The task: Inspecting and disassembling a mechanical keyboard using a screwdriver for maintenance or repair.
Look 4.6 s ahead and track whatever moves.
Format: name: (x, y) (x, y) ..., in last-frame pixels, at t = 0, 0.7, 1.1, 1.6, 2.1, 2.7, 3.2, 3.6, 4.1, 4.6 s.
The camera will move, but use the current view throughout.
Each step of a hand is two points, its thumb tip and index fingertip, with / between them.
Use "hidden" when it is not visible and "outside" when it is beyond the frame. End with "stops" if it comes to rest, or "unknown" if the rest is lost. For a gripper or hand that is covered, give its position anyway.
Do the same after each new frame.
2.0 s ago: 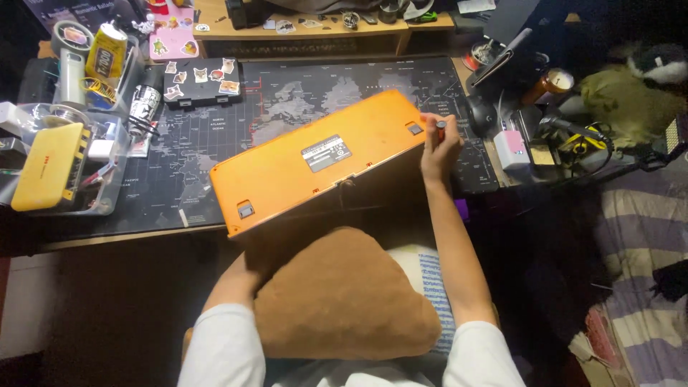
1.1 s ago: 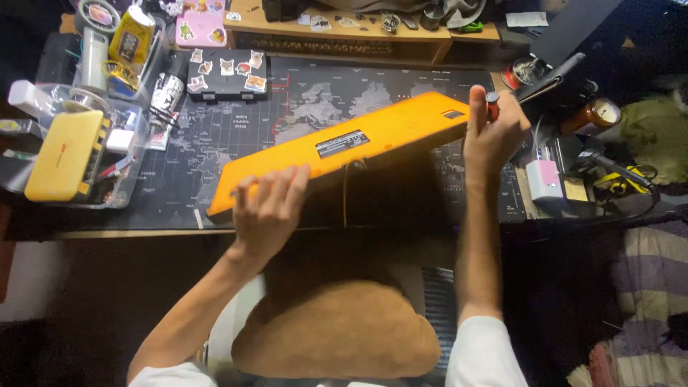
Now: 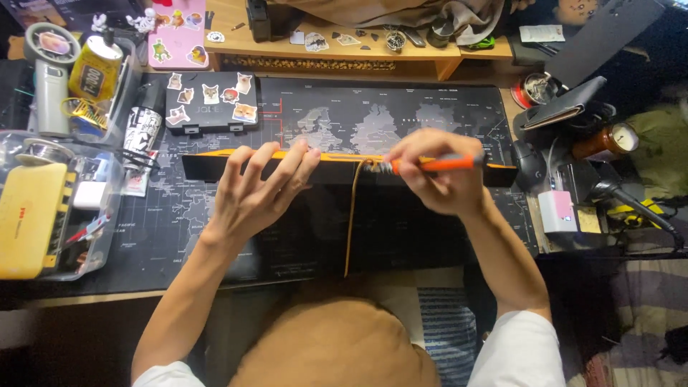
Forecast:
orange and black screwdriver: (428, 164) (401, 188) (408, 201) (432, 185) (428, 194) (422, 205) (405, 231) (410, 234) (397, 237) (433, 220)
left hand: (307, 177)/(317, 152) (310, 184)/(325, 166) (313, 183)/(323, 165) (314, 193)/(328, 172) (314, 193)/(330, 172) (314, 196)/(332, 177) (314, 203)/(331, 184) (319, 206)/(332, 190) (315, 204)/(329, 186) (309, 199)/(325, 184)
right hand: (395, 166)/(400, 169) (377, 187)/(378, 195) (394, 203)/(387, 206) (417, 179)/(416, 178) (413, 189)/(409, 187) (406, 205)/(407, 206) (393, 221)/(396, 226) (395, 228)/(398, 224) (380, 221)/(389, 227) (414, 210)/(413, 207)

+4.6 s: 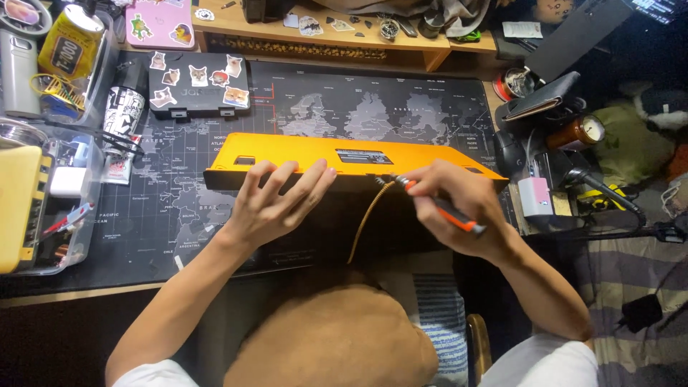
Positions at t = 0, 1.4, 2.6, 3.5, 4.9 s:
orange and black mechanical keyboard: (357, 162) (366, 182) (341, 175) (344, 175) (337, 177)
orange and black screwdriver: (436, 203) (504, 216) (486, 253) (462, 272) (450, 269)
left hand: (311, 186)/(327, 171) (404, 234)/(403, 234) (430, 247)/(426, 237) (436, 254)/(426, 238) (430, 255)/(426, 236)
right hand: (418, 194)/(417, 192) (490, 205)/(480, 210) (469, 250)/(468, 246) (446, 268)/(447, 265) (438, 261)/(441, 258)

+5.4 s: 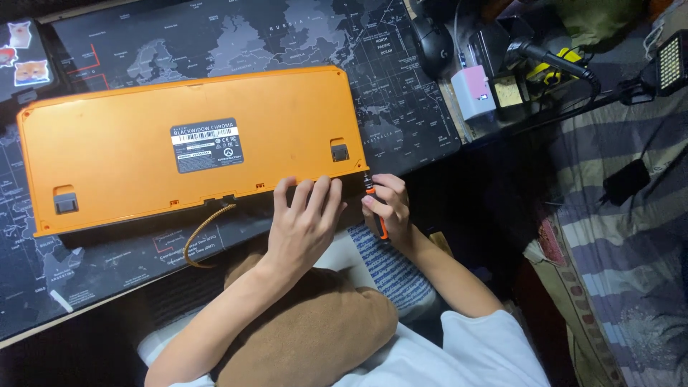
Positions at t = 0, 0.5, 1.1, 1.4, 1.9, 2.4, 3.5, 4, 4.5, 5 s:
orange and black mechanical keyboard: (198, 149) (201, 153) (194, 159) (183, 175) (215, 160) (199, 165) (183, 171) (180, 170) (194, 166) (200, 163)
orange and black screwdriver: (376, 207) (420, 189) (391, 171) (351, 186) (188, 239) (164, 242) (128, 239) (93, 226) (154, 255) (164, 232)
left hand: (340, 200)/(336, 183) (327, 181)/(330, 180) (320, 205)/(321, 200) outside (129, 253)/(94, 252) (120, 261)/(103, 268) (103, 269)/(98, 266) (86, 271)/(85, 266) (112, 262)/(94, 263) (111, 259)/(94, 259)
right hand: (364, 203)/(364, 200) (404, 184)/(400, 176) (362, 181)/(357, 162) (327, 184)/(332, 164) (166, 251)/(161, 241) (144, 254)/(142, 242) (110, 257)/(119, 251) (82, 254)/(100, 245) (132, 271)/(141, 264) (145, 253)/(156, 244)

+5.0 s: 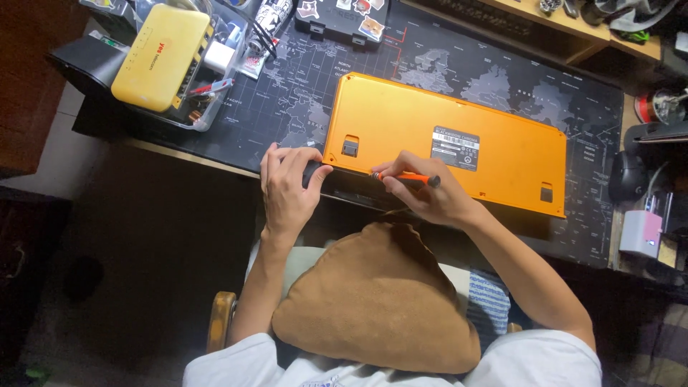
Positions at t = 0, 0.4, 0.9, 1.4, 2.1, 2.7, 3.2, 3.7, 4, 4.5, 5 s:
orange and black mechanical keyboard: (450, 148) (454, 151) (457, 153) (474, 160) (547, 121) outside outside outside outside outside outside
orange and black screwdriver: (406, 176) (405, 164) (411, 167) (421, 185) (568, 70) outside (625, 167) outside outside outside outside
left hand: (333, 167)/(322, 159) (335, 168)/(322, 161) (335, 167)/(324, 161) (356, 188)/(356, 179) (513, 136)/(527, 140) unknown
right hand: (383, 181)/(390, 180) (382, 171)/(385, 175) (393, 170)/(376, 168) (407, 195)/(402, 188) (549, 64)/(549, 55) outside (645, 152)/(654, 157) outside outside outside outside

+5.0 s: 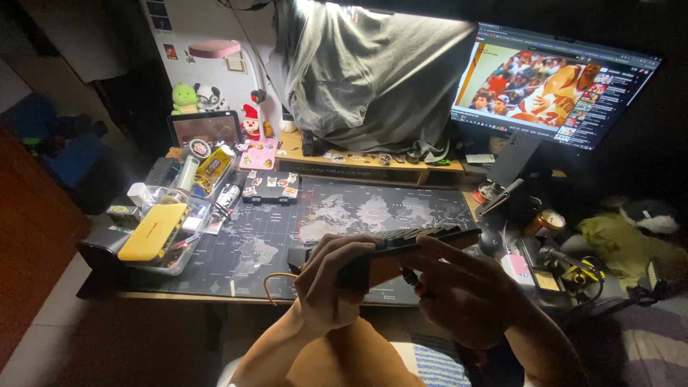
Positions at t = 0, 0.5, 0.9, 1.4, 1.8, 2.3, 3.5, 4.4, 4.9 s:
orange and black mechanical keyboard: (384, 259) (386, 256) (387, 250) (385, 244) (395, 231) (390, 226) (389, 236) (386, 240) (388, 243)
orange and black screwdriver: (430, 296) (447, 303) (433, 291) (465, 233) (467, 190) (477, 230) (451, 263) (431, 280) (489, 273)
left hand: (353, 279)/(368, 246) (357, 276)/(374, 245) (357, 280)/(372, 239) (354, 271)/(374, 226) (355, 257)/(375, 215) (341, 255)/(357, 210) (345, 255)/(358, 223) (346, 265)/(360, 227) (351, 270)/(363, 232)
right hand: (428, 292)/(428, 298) (426, 293)/(427, 285) (420, 281)/(421, 278) (429, 223)/(428, 239) (428, 188)/(428, 208) (455, 217)/(449, 227) (437, 260)/(442, 262) (418, 272)/(420, 275) (454, 272)/(447, 265)

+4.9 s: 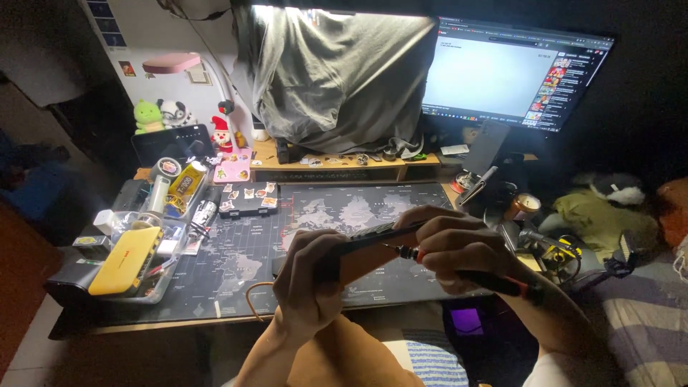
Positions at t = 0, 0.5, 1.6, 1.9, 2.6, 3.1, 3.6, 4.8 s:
orange and black mechanical keyboard: (365, 252) (369, 259) (373, 222) (369, 193) (352, 251) (332, 255) (335, 244) (343, 236)
orange and black screwdriver: (468, 272) (457, 237) (552, 254) (481, 237) (460, 262) (430, 266) (452, 252) (433, 265)
left hand: (329, 285)/(340, 241) (331, 281)/(343, 243) (321, 239)/(336, 195) (339, 130)/(357, 129) (419, 193)/(405, 205) (401, 238)/(399, 234) (409, 259)/(407, 253) (409, 255)/(404, 252)
right hand: (434, 274)/(426, 267) (413, 243)/(427, 261) (437, 206)/(426, 212) (442, 230)/(467, 221) (444, 247)/(458, 261) (409, 261)/(425, 267) (445, 250)/(443, 246) (423, 260)/(428, 261)

